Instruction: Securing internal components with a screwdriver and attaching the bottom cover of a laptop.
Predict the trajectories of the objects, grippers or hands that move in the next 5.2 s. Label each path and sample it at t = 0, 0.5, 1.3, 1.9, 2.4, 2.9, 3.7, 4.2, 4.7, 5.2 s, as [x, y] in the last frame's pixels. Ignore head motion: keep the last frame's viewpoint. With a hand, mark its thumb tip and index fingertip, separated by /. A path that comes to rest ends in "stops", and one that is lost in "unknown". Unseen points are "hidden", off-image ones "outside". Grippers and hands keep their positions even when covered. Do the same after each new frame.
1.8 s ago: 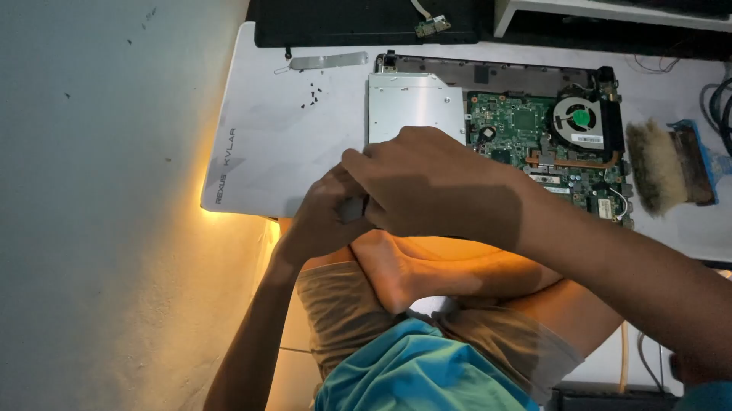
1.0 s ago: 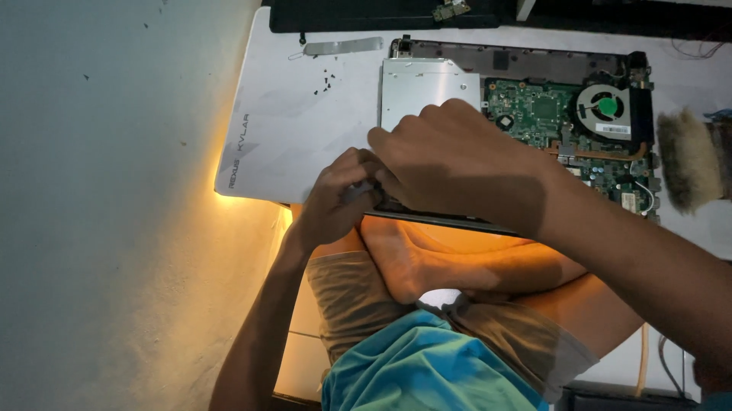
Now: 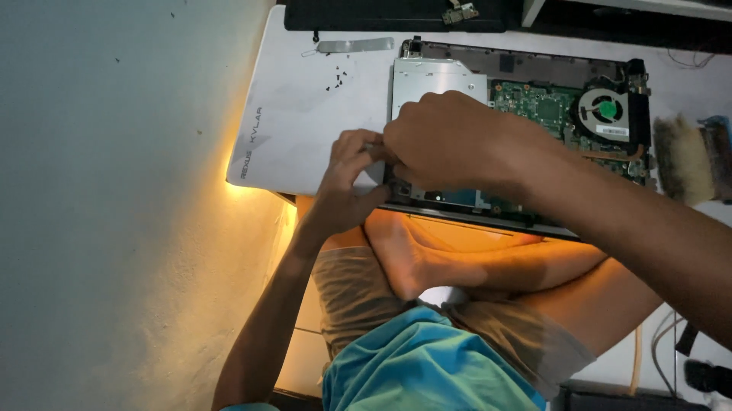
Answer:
blue and black screwdriver: hidden [502, 79] [544, 55] [547, 59] [542, 65] [538, 69] [527, 76] stops
open laptop with exposed motherboard: [518, 132] [518, 132] [503, 118] [502, 125] [504, 128] [504, 126] [501, 130] [503, 130] stops
left hand: [390, 184]/[395, 162] [417, 218]/[423, 159] [431, 154]/[425, 55] [427, 137]/[439, 89] [436, 132]/[446, 103] [416, 90]/[389, 46] [433, 116]/[410, 66] [445, 124]/[421, 58] [405, 75]/[399, 48] [408, 84]/[405, 47]
right hand: [395, 157]/[416, 156] [497, 91]/[495, 78] [544, 58]/[541, 48] [547, 61]/[548, 55] [540, 66]/[543, 61] [537, 71]/[538, 67] [525, 77]/[527, 71] stops

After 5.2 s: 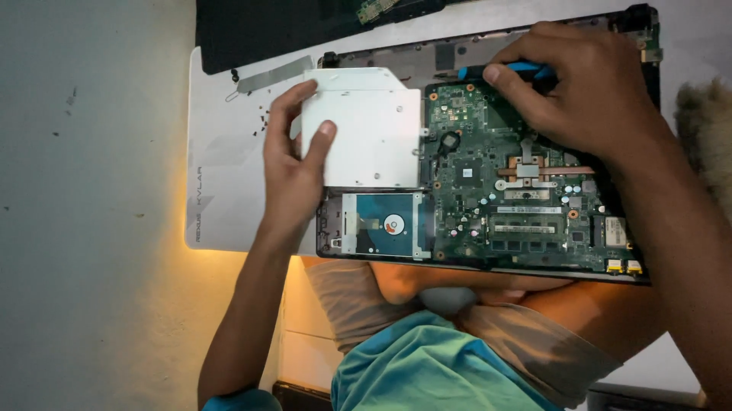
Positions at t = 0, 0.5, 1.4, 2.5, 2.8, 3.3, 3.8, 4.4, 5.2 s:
blue and black screwdriver: [499, 72] [500, 71] [497, 75] [505, 57] [522, 27] [456, 7] outside outside outside
silver optical drive: [363, 129] [368, 133] [371, 139] [338, 149] stops
open laptop with exposed motherboard: [480, 153] [482, 150] [473, 158] [441, 177] [451, 159] [445, 152] [407, 159] stops
left hand: [331, 131]/[313, 86] [343, 136]/[340, 106] [406, 196]/[381, 115] [427, 242]/[398, 149] [269, 201]/[257, 151] [210, 109]/[210, 123] [246, 95]/[250, 93] [376, 54]/[386, 60] [369, 23]/[377, 19]
right hand: [499, 72]/[504, 62] [501, 72]/[506, 60] [498, 77]/[501, 64] [506, 61]/[516, 45] [526, 32]/[525, 20] [463, 9]/outside outside outside [530, 4]/outside

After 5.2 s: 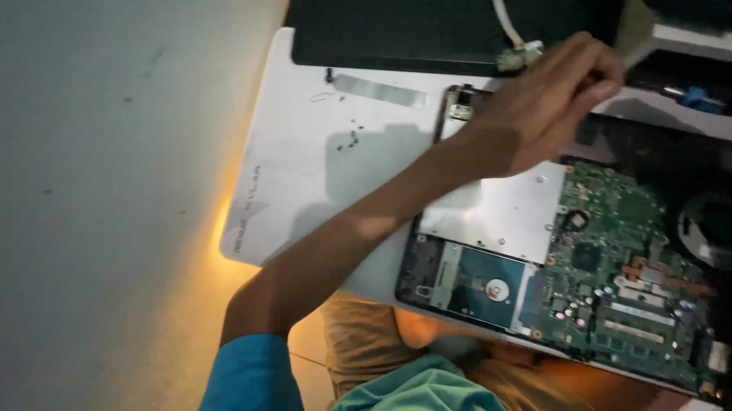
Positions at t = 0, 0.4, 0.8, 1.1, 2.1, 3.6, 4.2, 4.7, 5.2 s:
blue and black screwdriver: [711, 105] [686, 103] [636, 119] [681, 118] [660, 160] [657, 199] [622, 200] [630, 175] [624, 177]
tiny black screw: hidden hidden hidden [585, 130] [578, 145] hidden hidden hidden hidden
left hand: [604, 87]/[615, 87] [522, 102]/[531, 101] [544, 114]/[547, 113] [570, 129]/[573, 128] [562, 142]/[566, 145] [555, 205]/[552, 197] [546, 205]/[562, 193] [551, 211]/[563, 185] [553, 201]/[552, 191]
right hand: [681, 111]/[693, 100] [683, 109]/[681, 87] [629, 130]/[639, 103] [675, 134]/[698, 113] [660, 163]/[674, 148] [634, 205]/[645, 180] [590, 224]/[602, 171] [588, 171]/[648, 162] [578, 182]/[641, 156]

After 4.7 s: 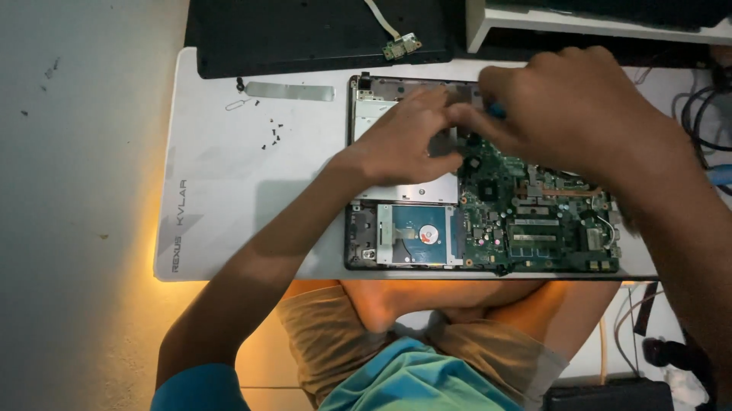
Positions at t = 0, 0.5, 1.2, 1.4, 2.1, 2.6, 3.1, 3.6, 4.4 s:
left hand: [456, 158]/[459, 137] [451, 145]/[449, 139] [449, 152]/[453, 138] [452, 147]/[456, 132] [464, 156]/[467, 138] [460, 154]/[472, 138] [463, 163]/[476, 137] [460, 165]/[470, 139] [472, 162]/[471, 139]
right hand: [467, 115]/[506, 100] [462, 124]/[497, 95] [471, 117]/[518, 110] [469, 119]/[495, 69] [461, 137]/[498, 85] [490, 124]/[494, 88] [479, 122]/[509, 97] [464, 113]/[517, 100] [480, 127]/[532, 108]

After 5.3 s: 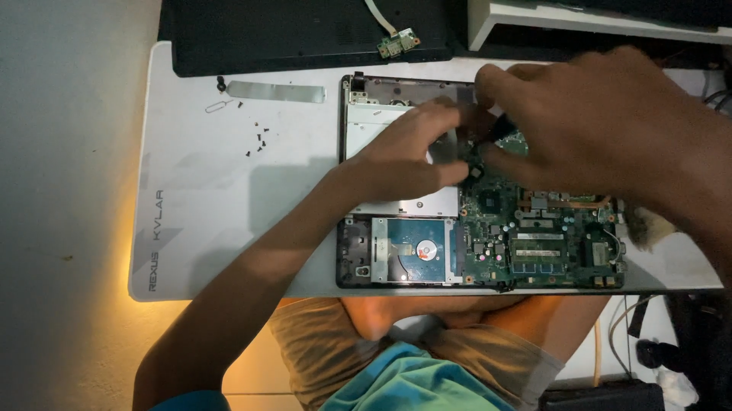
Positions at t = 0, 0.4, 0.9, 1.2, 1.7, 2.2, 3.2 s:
blue and black screwdriver: [501, 128] [494, 139] [503, 141] [584, 62] [518, 69] [515, 69] [514, 78]
open laptop with exposed motherboard: [482, 185] [482, 185] [482, 185] [482, 185] [483, 186] [487, 182] [503, 195]
left hand: [458, 172]/[476, 131] [451, 147]/[485, 109] [447, 144]/[477, 128] [432, 216]/[449, 126] [426, 221]/[448, 123] [425, 220]/[452, 122] [399, 36]/[371, 56]
right hand: [505, 152]/[517, 98] [530, 144]/[490, 115] [517, 154]/[517, 138] [570, 71]/[574, 55] [518, 67]/[525, 59] [513, 69]/[521, 60] [520, 86]/[520, 69]

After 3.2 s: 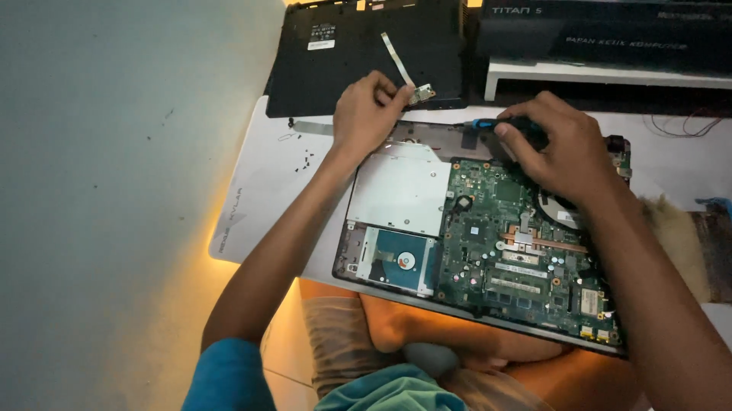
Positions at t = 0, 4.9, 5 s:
blue and black screwdriver: [501, 124] hidden [440, 220]
small USB board with ribbon cable: [419, 95] [324, 250] [322, 246]
open laptop with exposed motherboard: [486, 228] [447, 200] [447, 200]
left hand: [409, 89]/[391, 103] [308, 258]/[308, 231] [312, 260]/[313, 232]

